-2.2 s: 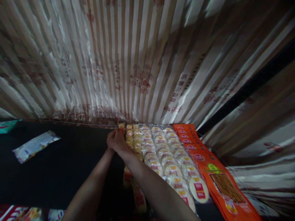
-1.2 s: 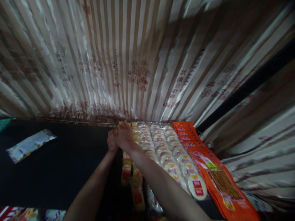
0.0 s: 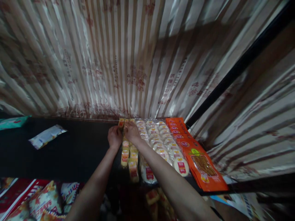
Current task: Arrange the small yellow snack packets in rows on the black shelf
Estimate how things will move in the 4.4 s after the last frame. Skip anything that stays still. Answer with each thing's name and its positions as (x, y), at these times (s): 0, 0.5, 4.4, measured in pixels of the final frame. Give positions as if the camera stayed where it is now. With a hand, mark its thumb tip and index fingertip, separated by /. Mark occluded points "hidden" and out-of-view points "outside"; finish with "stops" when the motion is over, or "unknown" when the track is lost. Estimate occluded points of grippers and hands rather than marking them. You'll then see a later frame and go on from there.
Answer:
left hand: (118, 130)/(121, 127) (131, 147)/(135, 141) outside/(130, 214)
right hand: (126, 128)/(124, 127) (136, 143)/(132, 142) unknown

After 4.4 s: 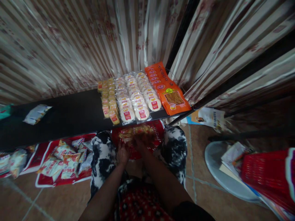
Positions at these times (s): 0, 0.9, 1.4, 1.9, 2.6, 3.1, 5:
round white rice cracker packet: hidden (130, 139) (132, 147) (132, 148) (129, 147) (133, 143) (143, 140)
left hand: (126, 148)/(125, 144) (128, 146)/(123, 137) (129, 144)/(129, 143) (130, 151)/(132, 145) (128, 145)/(129, 143) (133, 148)/(131, 141) (142, 143)/(138, 139)

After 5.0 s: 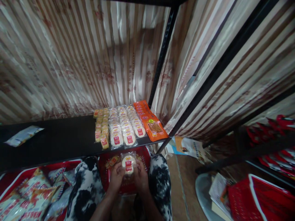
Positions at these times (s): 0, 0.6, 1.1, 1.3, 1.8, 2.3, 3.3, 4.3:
round white rice cracker packet: (129, 165) (136, 152) (142, 142) (144, 141) (143, 136) (142, 135) (141, 134) (141, 130)
left hand: (127, 167)/(124, 164) (133, 155)/(132, 152) (138, 151)/(138, 145) (139, 151)/(139, 143) (140, 145)/(139, 138) (140, 144)/(138, 137) (137, 143)/(140, 135) (138, 142)/(139, 135)
right hand: (134, 165)/(133, 161) (142, 152)/(143, 148) (146, 144)/(148, 139) (146, 142)/(149, 136) unknown

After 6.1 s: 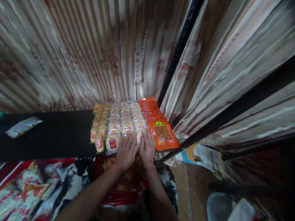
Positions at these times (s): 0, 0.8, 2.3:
left hand: (135, 148)/(137, 137) (125, 149)/(124, 137) (124, 148)/(124, 137)
right hand: (143, 140)/(142, 132) (134, 140)/(140, 130) (135, 139)/(141, 129)

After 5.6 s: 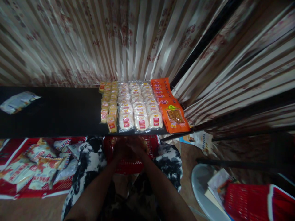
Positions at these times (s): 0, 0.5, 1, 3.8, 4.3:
small yellow snack packet: hidden hidden (121, 146) (122, 153) (117, 152)
right hand: (126, 143)/(124, 140) (125, 143)/(123, 143) (126, 147)/(125, 141) (125, 162)/(126, 159) (121, 160)/(123, 159)

